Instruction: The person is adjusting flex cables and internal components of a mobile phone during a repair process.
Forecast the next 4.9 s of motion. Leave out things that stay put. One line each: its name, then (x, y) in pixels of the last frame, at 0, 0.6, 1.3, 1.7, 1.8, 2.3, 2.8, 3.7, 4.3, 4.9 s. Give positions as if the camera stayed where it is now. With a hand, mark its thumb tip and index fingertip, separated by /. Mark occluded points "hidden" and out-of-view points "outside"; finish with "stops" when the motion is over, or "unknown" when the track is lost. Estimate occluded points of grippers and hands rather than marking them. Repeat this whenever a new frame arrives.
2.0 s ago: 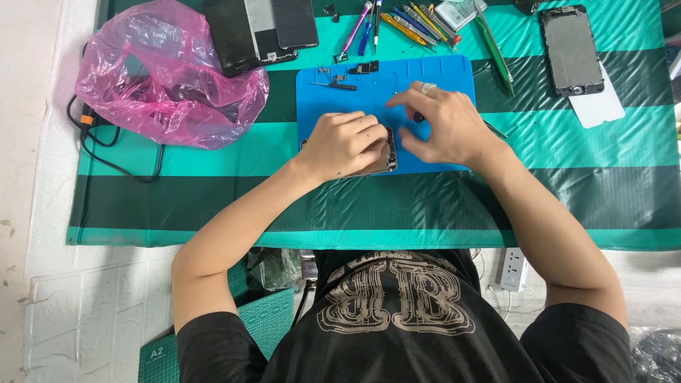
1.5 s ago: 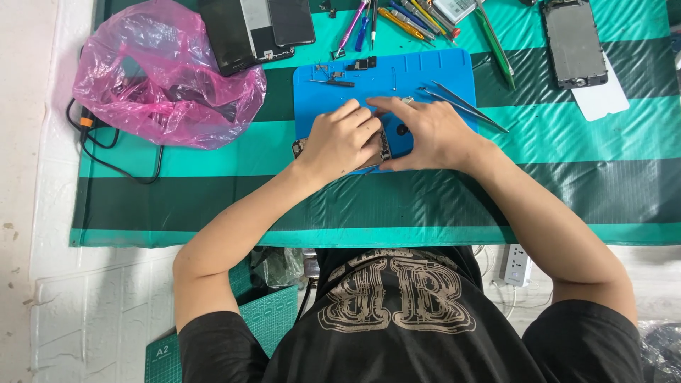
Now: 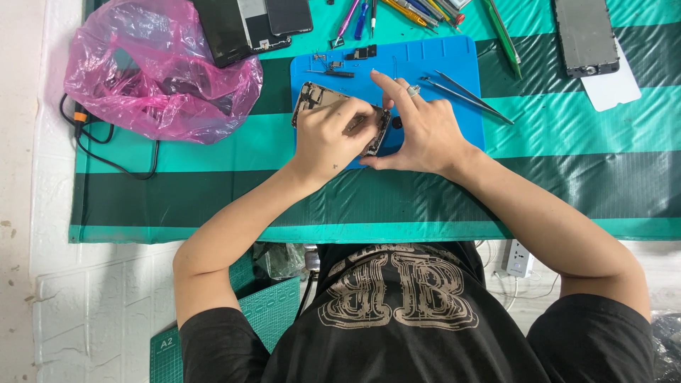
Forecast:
gold phone rear housing: (339, 117) (353, 119) (359, 132) stops
black charging port flex cable: (378, 126) (378, 116) (383, 122) (386, 118) (386, 118) (388, 116) (387, 116) (391, 116) (397, 92) (401, 93)
black precision screwdriver: (397, 122) (402, 114) hidden hidden hidden hidden hidden (429, 114) (446, 98) (460, 86)
left hand: (377, 110)/(370, 115) (356, 93)/(361, 93) (367, 106)/(365, 114) (370, 110)/(365, 115) (371, 107)/(363, 117) (369, 107)/(367, 113) (373, 108)/(362, 114) (374, 123)/(371, 102) (372, 103)/(367, 104) (369, 105)/(364, 112)
right hand: (365, 161)/(372, 73) (371, 153)/(373, 83) (392, 109)/(390, 112) (400, 104)/(394, 112) (400, 105)/(394, 111) (403, 101)/(397, 107) (400, 102)/(394, 107) (402, 104)/(398, 107) (398, 105)/(402, 92) (411, 92)/(410, 52)

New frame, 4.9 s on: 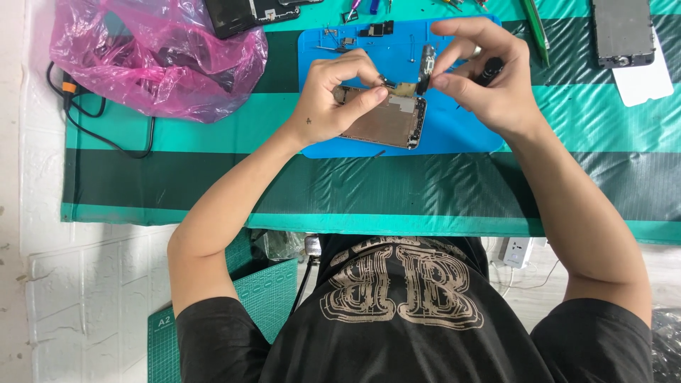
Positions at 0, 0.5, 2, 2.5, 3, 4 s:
black charging port flex cable: (421, 78) (423, 84) (473, 19) (492, 2) (493, 3) outside
black precision screwdriver: (488, 72) (482, 81) (509, 41) (532, 29) (538, 31) (547, 30)
left hand: (386, 90)/(380, 96) (385, 92)/(379, 99) (344, 59)/(353, 64) (342, 62)/(354, 64) (347, 61)/(349, 65) (351, 46)/(355, 58)
right hand: (432, 76)/(436, 31) (428, 93)/(433, 60) (480, 19)/(474, 18) (507, 7)/(498, 3) (506, 5)/(498, 3) (515, 1)/outside

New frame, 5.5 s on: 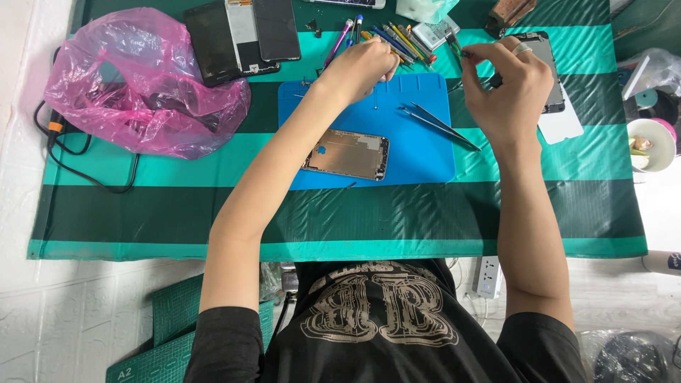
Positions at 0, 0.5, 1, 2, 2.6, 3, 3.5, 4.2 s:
gold phone rear housing: (344, 154) (344, 154) (344, 154) (344, 154) (344, 154) (344, 154) (345, 152) (359, 134)
black charging port flex cable: (459, 49) (455, 48) (451, 51) (393, 71) (376, 79) stops
black precision screwdriver: (496, 81) (493, 81) (490, 78) (424, 95) (438, 89) (448, 84) (464, 77) (426, 90)
left hand: (367, 72)/(379, 81) (383, 74)/(383, 79) (377, 77)/(376, 78) (347, 130)/(347, 129) (345, 122)/(344, 124) (338, 116)/(337, 118) (343, 181)/(354, 127) (362, 161)/(366, 106)
right hand: (465, 54)/(463, 52) (463, 54)/(461, 52) (458, 57)/(458, 54) (403, 82)/(399, 73) (382, 92)/(382, 84) (394, 94)/(380, 81) (459, 94)/(441, 71) (437, 78)/(413, 100)

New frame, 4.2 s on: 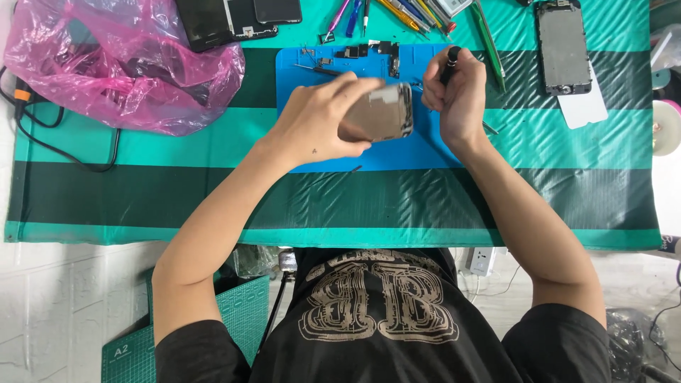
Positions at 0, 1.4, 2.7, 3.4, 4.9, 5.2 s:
gold phone rear housing: (367, 115) (383, 107) (371, 124) (357, 106) (329, 88) (335, 82)
black precision screwdriver: (448, 68) (467, 86) (461, 77) (430, 78) (434, 98) (436, 95)
left hand: (370, 146)/(379, 84) (369, 105)/(375, 93) (367, 100)/(365, 76) (343, 79)/(334, 56) (378, 110)/(337, 43) (378, 109)/(384, 87)
right hand: (461, 54)/(431, 78) (430, 72)/(420, 68) (469, 70)/(435, 65) (418, 86)/(403, 84) (401, 95)/(390, 92) (400, 96)/(394, 88)

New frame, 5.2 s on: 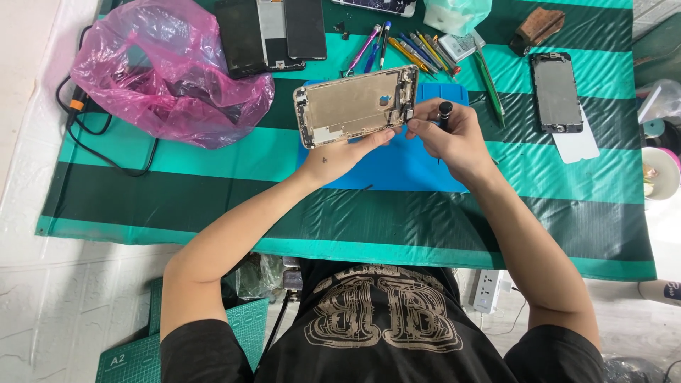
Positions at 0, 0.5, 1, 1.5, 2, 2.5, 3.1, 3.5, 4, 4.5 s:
gold phone rear housing: (355, 106) (358, 102) (362, 94) (357, 88) (359, 86) (355, 91) (340, 113) (339, 115) stops
black precision screwdriver: (443, 123) (446, 122) (448, 121) (447, 124) (447, 123) (450, 126) (444, 130) (436, 135) stops
left hand: (392, 131)/(398, 114) (397, 128)/(401, 115) (383, 130)/(385, 132) (395, 127)/(395, 122) (395, 130)/(395, 115) (389, 125)/(387, 122) (389, 130)/(379, 115) (390, 137)/(377, 117) (387, 142)/(380, 119) (380, 144)/(386, 123)
right hand: (411, 123)/(406, 116) (413, 123)/(411, 118) (413, 125)/(415, 120) (406, 128)/(408, 121) (413, 128)/(408, 123) (448, 95)/(423, 111) (452, 144)/(432, 133) (447, 149)/(422, 136) stops

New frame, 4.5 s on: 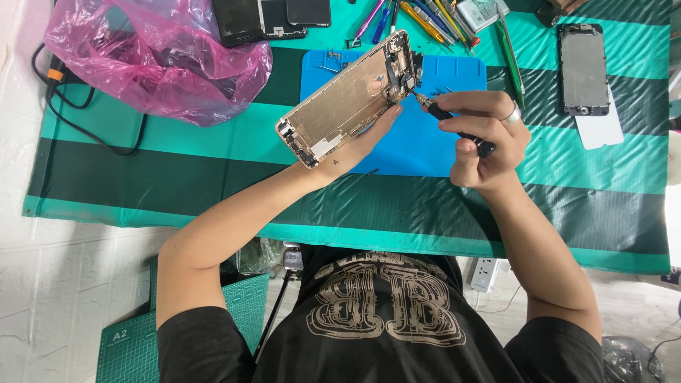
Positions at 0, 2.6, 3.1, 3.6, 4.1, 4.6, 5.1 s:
gold phone rear housing: (346, 99) (337, 110) (336, 109) (336, 108) (334, 94) (342, 96) (343, 96)
black precision screwdriver: (452, 122) (505, 97) (503, 100) (501, 101) (490, 64) (486, 63) (480, 70)
left hand: (389, 127)/(397, 105) (366, 113)/(392, 103) (361, 105)/(389, 102) (360, 116)/(394, 114) (350, 111)/(393, 102) (367, 102)/(390, 79) (397, 123)/(395, 81)
right hand: (467, 142)/(440, 125) (557, 81)/(518, 93) (554, 83)/(515, 94) (553, 82)/(515, 95) (517, 48)/(495, 59) (501, 47)/(486, 58) (469, 68)/(470, 65)

